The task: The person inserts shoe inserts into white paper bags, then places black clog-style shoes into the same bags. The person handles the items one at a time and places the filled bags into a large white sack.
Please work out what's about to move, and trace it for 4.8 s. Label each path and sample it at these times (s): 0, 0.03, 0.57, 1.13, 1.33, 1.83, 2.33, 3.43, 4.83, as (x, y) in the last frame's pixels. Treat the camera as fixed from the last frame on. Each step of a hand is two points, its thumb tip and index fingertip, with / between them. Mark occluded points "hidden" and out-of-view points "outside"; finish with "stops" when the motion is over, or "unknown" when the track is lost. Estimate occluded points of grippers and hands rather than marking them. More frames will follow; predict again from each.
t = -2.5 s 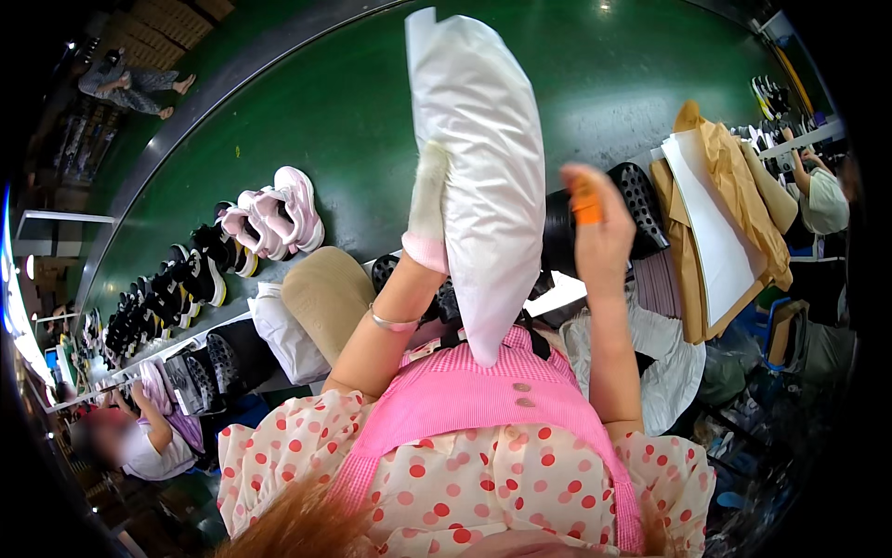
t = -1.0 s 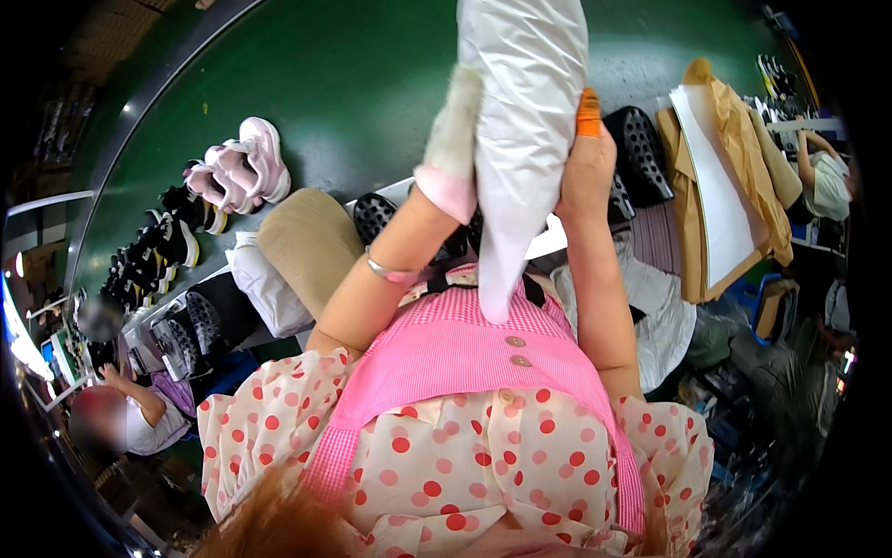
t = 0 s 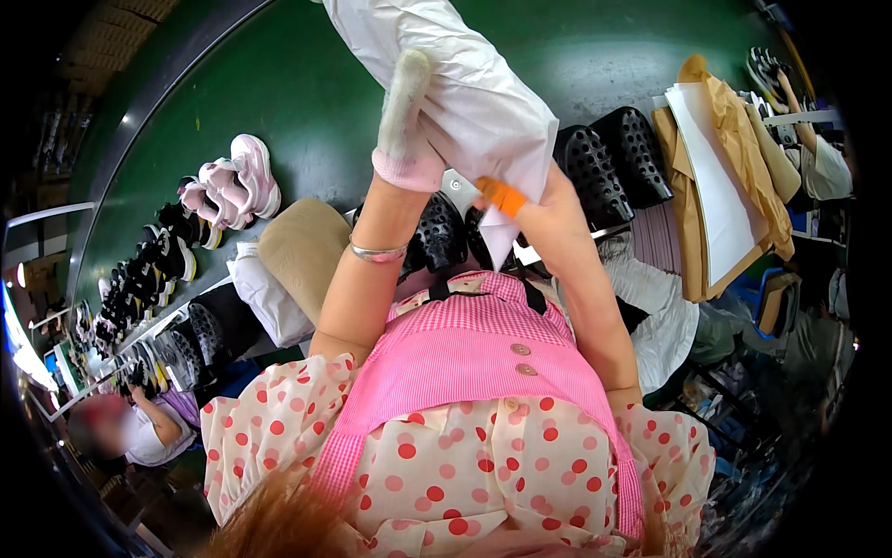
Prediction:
shoe insert wrapped in white paper: (460, 86) (461, 84) (454, 92) (473, 77) (480, 77) (484, 59) (486, 47) (529, 61) (555, 84)
left hand: (407, 56)/(442, 40) (405, 51)/(438, 35) (375, 49)/(434, 40) (423, 46)/(452, 38) (421, 44)/(463, 41) (413, 38)/(473, 27) (431, 43)/(462, 24) (477, 74)/(505, 71) (451, 0)/(485, 23)
right hand: (485, 186)/(498, 145) (489, 179)/(495, 149) (594, 183)/(540, 125) (516, 162)/(516, 153) (544, 115)/(561, 90) (528, 141)/(533, 123) (563, 123)/(531, 111) (588, 98)/(550, 76) (634, 88)/(611, 80)

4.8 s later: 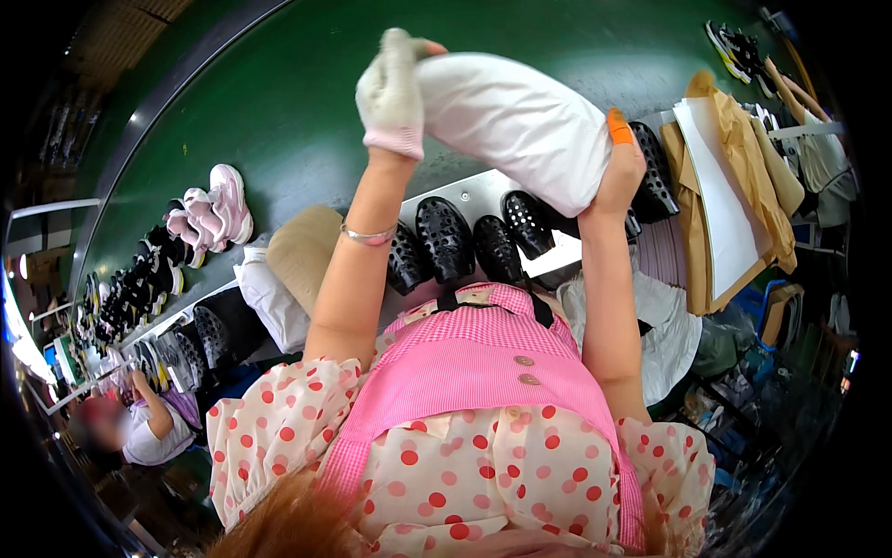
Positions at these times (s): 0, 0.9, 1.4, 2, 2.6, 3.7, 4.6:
shoe insert wrapped in white paper: (513, 126) (422, 103) (173, 334) (241, 294) (233, 278) (284, 260) (284, 260)
tan cardboard shoe insert: (305, 258) (305, 258) (305, 258) (305, 258) (305, 258) (304, 275) (353, 198)
stack of tan cardboard shoe inserts: (305, 268) (305, 268) (305, 268) (305, 268) (305, 268) (313, 289) hidden
left hand: (393, 32)/(438, 54) (394, 107)/(447, 93) (192, 303)/(205, 268) (261, 294)/(240, 302) (254, 271)/(206, 271) (241, 247)/(250, 241) (291, 196)/(325, 167)
right hand: (614, 118)/(589, 109) (525, 111)/(502, 101) (393, 219)/(373, 218) (411, 229)/(392, 227) (441, 212)/(419, 206) (273, 266)/(262, 242) (682, 150)/(685, 143)

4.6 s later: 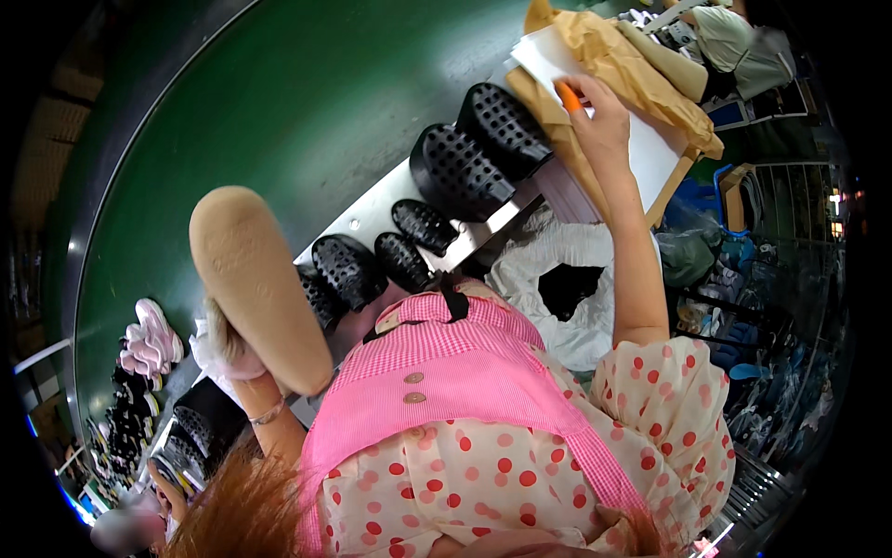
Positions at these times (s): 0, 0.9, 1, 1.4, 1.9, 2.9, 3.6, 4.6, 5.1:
tan cardboard shoe insert: (259, 286) hidden hidden hidden (363, 168) (365, 142) (382, 140) hidden hidden
white wrapping paper sheet: (620, 128) (499, 152) (441, 157) (376, 173) (409, 163) (375, 176) (389, 145) (424, 132) (413, 103)
left hand: (204, 309)/(219, 274) (420, 157)/(432, 131) (415, 181)/(423, 150) (356, 179)/(369, 148) (329, 174)/(345, 147) (411, 173)/(423, 129) (324, 111)/(335, 102) (373, 138)/(345, 110) (373, 121)/(351, 96)
right hand: (562, 95)/(563, 85) (441, 167)/(444, 151) (372, 203)/(368, 174) (381, 183)/(412, 99) (409, 197)/(405, 159) (375, 193)/(404, 126) (396, 188)/(455, 116) (395, 153)/(448, 99) (386, 164)/(458, 100)

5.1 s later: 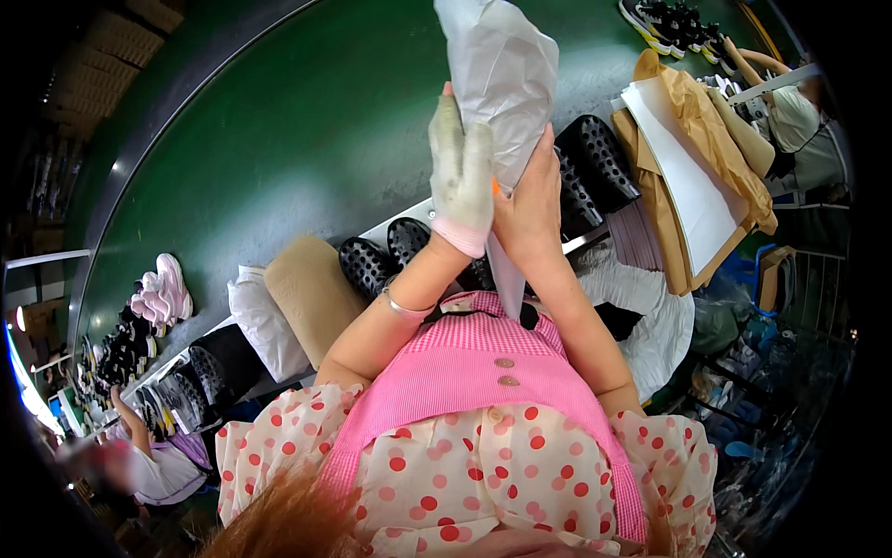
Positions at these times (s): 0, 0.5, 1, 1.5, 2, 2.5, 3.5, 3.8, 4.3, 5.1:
white wrapping paper sheet: (502, 119) (462, 137) (460, 175) (479, 160) (476, 166) (458, 139) (426, 91) (446, 93) (463, 96) (461, 138)
left hand: (474, 124)/(450, 94) (419, 109)/(444, 96) (394, 99)/(447, 95) (406, 105)/(474, 92) (404, 101)/(458, 85) (392, 93)/(425, 71) (367, 81)/(402, 66) (390, 83)/(422, 65) (404, 92)/(439, 66) (376, 122)/(406, 95)
right hand: (471, 172)/(552, 126) (491, 130)/(504, 78) (516, 144)/(487, 148) (544, 127)/(496, 136) (539, 125)/(467, 140) (483, 218)/(460, 197) (468, 169)/(474, 154) (484, 164)/(475, 155) (545, 133)/(506, 109) (571, 136)/(526, 126)

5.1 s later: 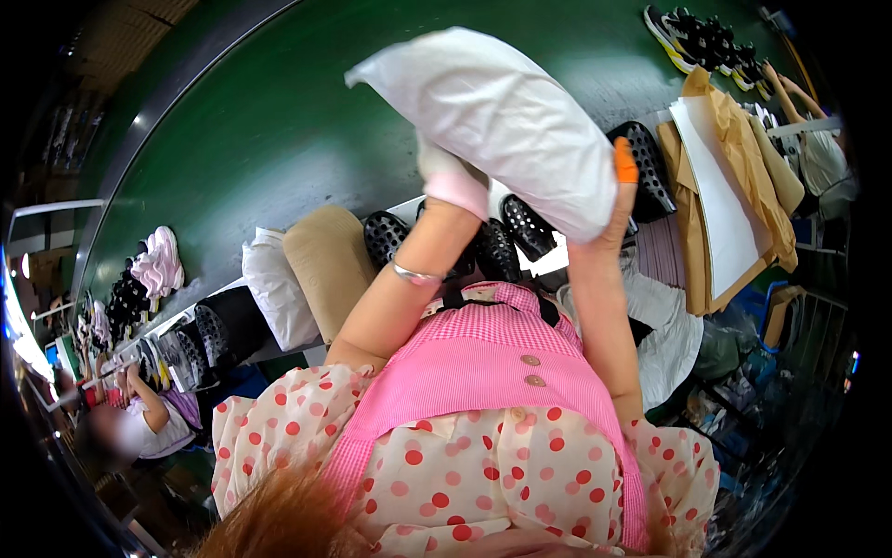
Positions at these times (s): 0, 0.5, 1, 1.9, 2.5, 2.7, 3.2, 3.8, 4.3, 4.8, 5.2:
white wrapping paper sheet: (502, 126) (539, 141) (540, 149) (537, 189) (524, 115) (486, 119) (235, 231) (278, 292) (274, 282) (262, 284) (262, 284)
left hand: (411, 97)/(446, 73) (449, 90)/(418, 64) (439, 106)/(419, 107) (480, 118)/(455, 97) (524, 181)/(519, 159) (498, 159)/(524, 149) (246, 261)/(248, 240) (281, 308)/(250, 306) (288, 304)/(252, 303) (320, 249)/(298, 226) (512, 209)/(520, 175)
right hand: (619, 141)/(571, 123) (647, 150)/(620, 137) (652, 151)/(621, 143) (629, 155)/(604, 159) (617, 141)/(592, 131) (561, 160)/(535, 154) (489, 163)/(474, 160) (440, 205)/(432, 205) (444, 216)/(437, 216) (527, 234)/(521, 218) (719, 230)/(722, 216)

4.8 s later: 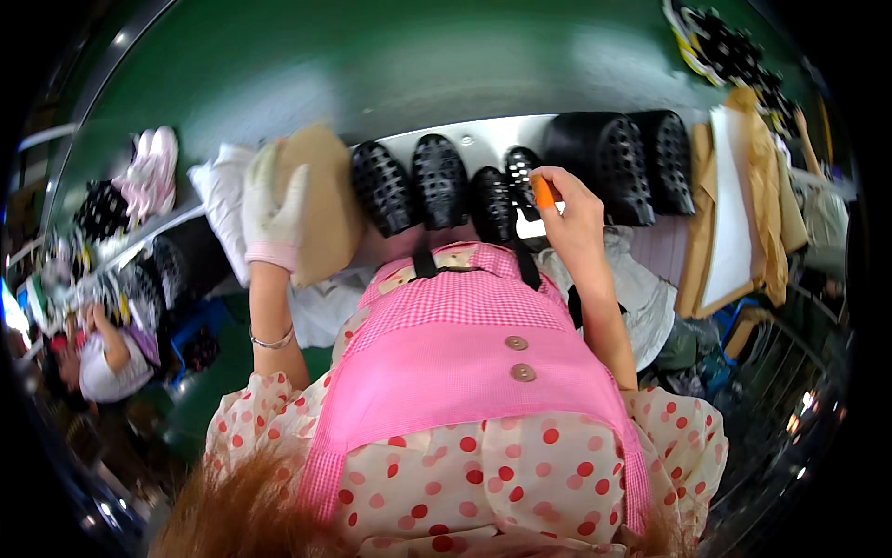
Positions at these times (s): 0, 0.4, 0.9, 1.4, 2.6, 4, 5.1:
tan cardboard shoe insert: (318, 199) (318, 199) (317, 206) (305, 194) (295, 268) (597, 133) hidden
stack of tan cardboard shoe inserts: (321, 208) (321, 208) (325, 214) (310, 202) (290, 193) (315, 212) (315, 212)
white wrapping paper sheet: (730, 209) (730, 209) (730, 209) (730, 209) (730, 209) (722, 190) (520, 120)
left hand: (303, 174)/(280, 145) (541, 163)/(555, 128) (325, 149)/(320, 132) (266, 155)/(250, 144) (290, 180)/(297, 168) (535, 68)/(561, 71) (493, 111)/(517, 88)
right hand: (543, 192)/(540, 173) (730, 242)/(737, 230) (728, 214)/(732, 209) (721, 203)/(735, 179) (277, 237)/(276, 211) (735, 178)/(737, 174) (587, 91)/(625, 50)

